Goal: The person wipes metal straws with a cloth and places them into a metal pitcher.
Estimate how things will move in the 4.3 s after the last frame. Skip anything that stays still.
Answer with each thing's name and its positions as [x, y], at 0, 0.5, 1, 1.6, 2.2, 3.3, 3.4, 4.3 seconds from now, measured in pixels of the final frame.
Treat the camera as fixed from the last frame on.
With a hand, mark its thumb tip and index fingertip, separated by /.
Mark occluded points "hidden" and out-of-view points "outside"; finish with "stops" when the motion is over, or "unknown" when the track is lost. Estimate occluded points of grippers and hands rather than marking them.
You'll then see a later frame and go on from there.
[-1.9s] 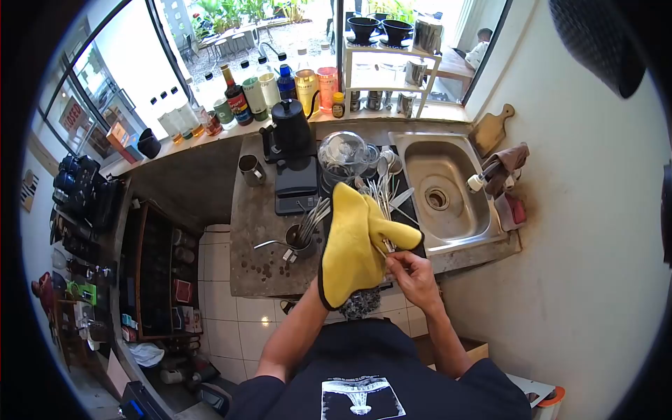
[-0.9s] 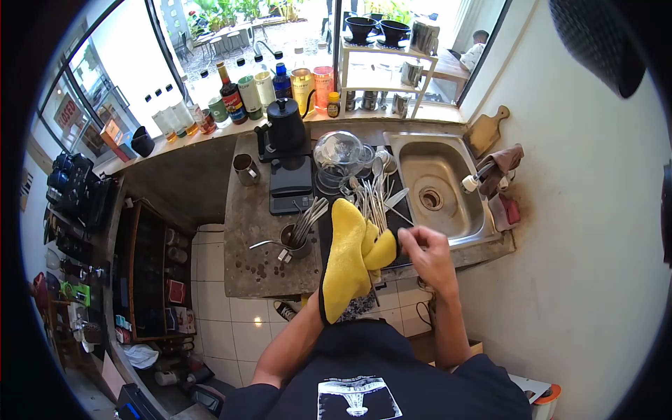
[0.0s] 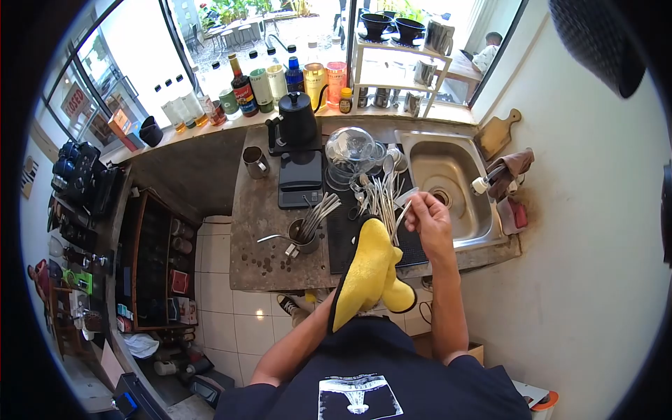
yellow and grey cloth: [370, 273] [372, 270] [355, 284] [348, 289] [343, 291] [347, 282] [346, 278] [388, 233]
bent metal straw: [398, 225] [408, 212] [430, 180] [307, 207] [307, 211] hidden hidden hidden
bent metal straw: hidden hidden hidden hidden hidden [398, 209] [402, 205] [403, 255]
left hand: [375, 252]/[387, 251] [380, 254]/[392, 253] [367, 260]/[371, 268] [357, 267]/[356, 285] [354, 277]/[354, 290] [348, 273]/[352, 280] [353, 269]/[356, 276] [395, 221]/[400, 227]
right hand: [417, 197]/[409, 202] [430, 187]/[421, 192] [455, 153]/[444, 157] [309, 192]/[306, 186] [295, 219]/[295, 207] [399, 210]/[403, 213] [405, 211]/[406, 214] [406, 266]/[405, 266]

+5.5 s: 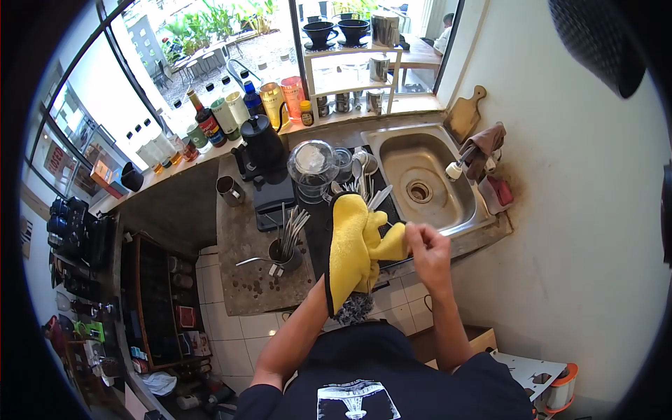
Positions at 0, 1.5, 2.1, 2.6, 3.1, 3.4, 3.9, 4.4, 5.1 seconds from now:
yellow and grey cloth: [359, 248] [360, 269] [340, 289] [329, 303] [331, 307] [333, 306] [331, 290] [328, 282] [333, 274]
bent metal straw: [373, 247] [399, 203] [365, 161] [264, 219] [276, 231] [278, 235] hidden hidden hidden
bent metal straw: [376, 217] [376, 217] [376, 217] [376, 217] [376, 217] [376, 217] [373, 211] [375, 209] [403, 200]
left hand: [362, 224]/[377, 223] [362, 268]/[373, 263] [361, 278]/[353, 284] [350, 289]/[351, 284] [345, 302]/[343, 283] [355, 311]/[349, 282] [355, 300]/[341, 266] [358, 290]/[344, 258] [361, 287]/[350, 257]
right hand: [396, 236]/[394, 242] [406, 152]/[412, 168] [377, 123]/[381, 137] [267, 190]/[270, 192] [272, 213]/[276, 215] [276, 219]/[282, 207] [377, 210]/[381, 207] [379, 213]/[385, 212] [415, 208]/[420, 209]

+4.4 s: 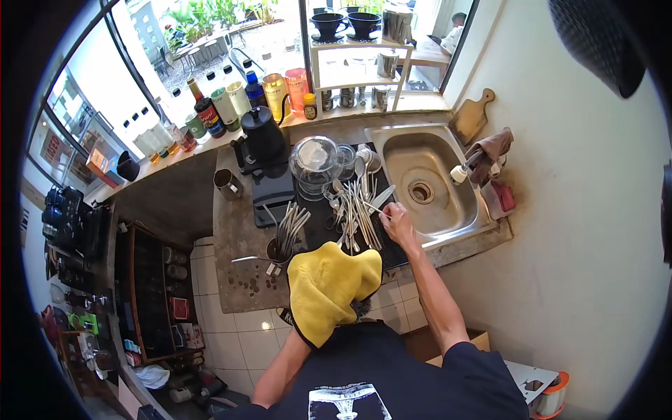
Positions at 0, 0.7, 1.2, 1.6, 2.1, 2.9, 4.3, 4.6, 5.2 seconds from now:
yellow and grey cloth: [330, 287] [335, 280] [353, 224] [358, 246] [357, 246] [348, 277] [291, 329] [289, 342] [285, 343]
bent metal straw: [378, 210] [409, 204] [374, 248] [374, 255] [370, 253] [351, 251] [289, 300] [298, 298] [268, 282]
left hand: [360, 296]/[347, 263] [363, 294]/[352, 262] [374, 230]/[367, 205] [363, 241]/[366, 224] [349, 234]/[361, 226] [352, 276]/[348, 250] [288, 313]/[293, 312] [288, 317]/[294, 318] [273, 312]/[293, 307]
right hand: [381, 214]/[387, 214] [420, 213]/[425, 214] [382, 262]/[384, 264] [384, 266]/[385, 267] [376, 265]/[370, 274] [352, 245]/[355, 240] [287, 259]/[289, 265] [306, 248]/[306, 254] [283, 247]/[279, 238]

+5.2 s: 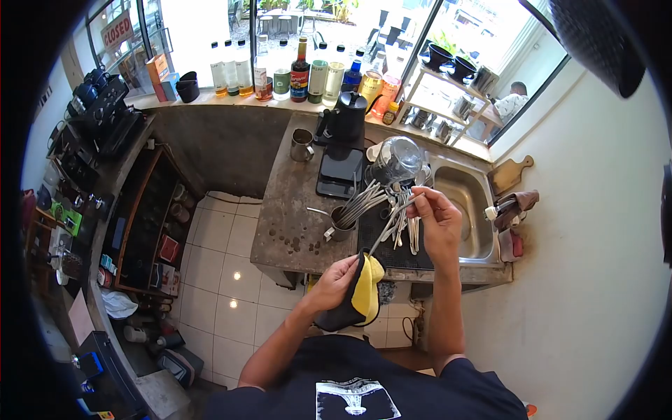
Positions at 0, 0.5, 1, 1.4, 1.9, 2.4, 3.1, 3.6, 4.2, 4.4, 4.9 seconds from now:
yellow and grey cloth: [357, 294] [356, 269] [353, 274] [353, 268] [352, 265] [351, 273] [344, 268] [347, 283] [270, 280] [276, 283] [308, 278]
bent metal straw: [388, 225] [380, 231] hidden hidden hidden [361, 227] [395, 200] [421, 180] [361, 208] [356, 210] hidden
left hand: [361, 260]/[376, 262] [370, 238]/[377, 232] [352, 217]/[356, 239] [348, 229]/[347, 227] [332, 231]/[344, 223] [351, 242]/[355, 244] [349, 228]/[356, 223] [339, 255]/[346, 257] [243, 259]/[260, 251] [249, 260]/[266, 252] [280, 254]/[306, 252]
right hand: [417, 200]/[412, 193] [380, 238]/[382, 217] [379, 243]/[393, 228] [364, 245]/[364, 231] [361, 246]/[360, 235] [368, 224]/[373, 220] [362, 216]/[363, 217] [448, 165]/[445, 171] [377, 193]/[381, 194] [369, 203]/[374, 201] [338, 262]/[340, 244]

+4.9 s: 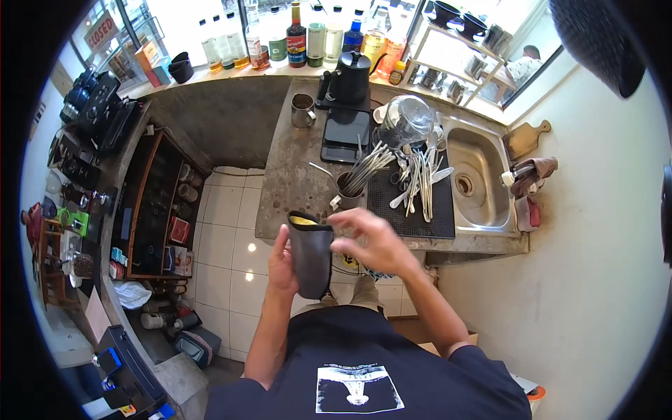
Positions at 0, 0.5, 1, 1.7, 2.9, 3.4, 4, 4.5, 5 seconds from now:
yellow and grey cloth: [311, 253] [309, 263] [290, 255] [325, 272] [292, 207] [320, 239] [338, 254] [331, 249] [332, 244]
bent metal straw: hidden hidden [416, 187] [454, 182] [320, 229] [322, 184] [364, 218] [355, 212] [364, 214]
left hand: [280, 229]/[308, 225] [272, 255]/[281, 247] [268, 253]/[284, 247] [312, 244]/[335, 243] [309, 180]/[319, 170] [333, 219]/[342, 209] [352, 253]/[353, 226] [339, 231]/[346, 212] [334, 233]/[345, 216]
right hand: [341, 236]/[343, 216] [302, 315]/[288, 305] [412, 194]/[417, 196] [452, 204]/[453, 208] [346, 253]/[337, 263] [372, 243]/[368, 238] [369, 199]/[365, 192] [364, 216]/[358, 210] [372, 205]/[374, 203]

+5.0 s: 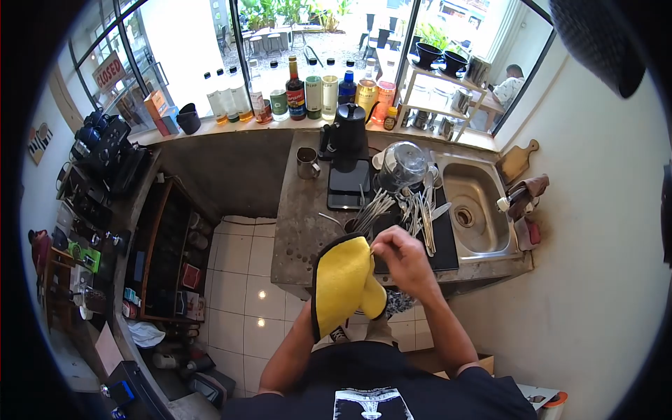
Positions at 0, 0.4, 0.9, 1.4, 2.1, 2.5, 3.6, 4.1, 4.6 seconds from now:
yellow and grey cloth: [344, 283] [347, 289] [336, 305] [308, 318] [312, 314] [311, 299] [355, 278] [362, 274] [362, 269]
bent metal straw: [371, 255] [365, 247] [380, 231] [363, 210] hidden hidden hidden hidden hidden
bent metal straw: hidden hidden hidden hidden hidden [435, 199] [373, 281] [381, 271] [384, 268]
left hand: [346, 274]/[354, 258] [353, 257]/[365, 253] [341, 287]/[352, 285] [325, 299]/[320, 299] [337, 297]/[325, 293] [340, 288]/[330, 283] [381, 273]/[376, 266] [374, 270]/[372, 257] [375, 278]/[370, 251]
right hand: [377, 246]/[378, 245] [367, 248]/[362, 242] [408, 187]/[406, 192] [371, 196]/[371, 190] [360, 205]/[359, 192] [429, 206]/[435, 207] [378, 294]/[375, 287] [376, 282]/[372, 272] [378, 277]/[375, 274]

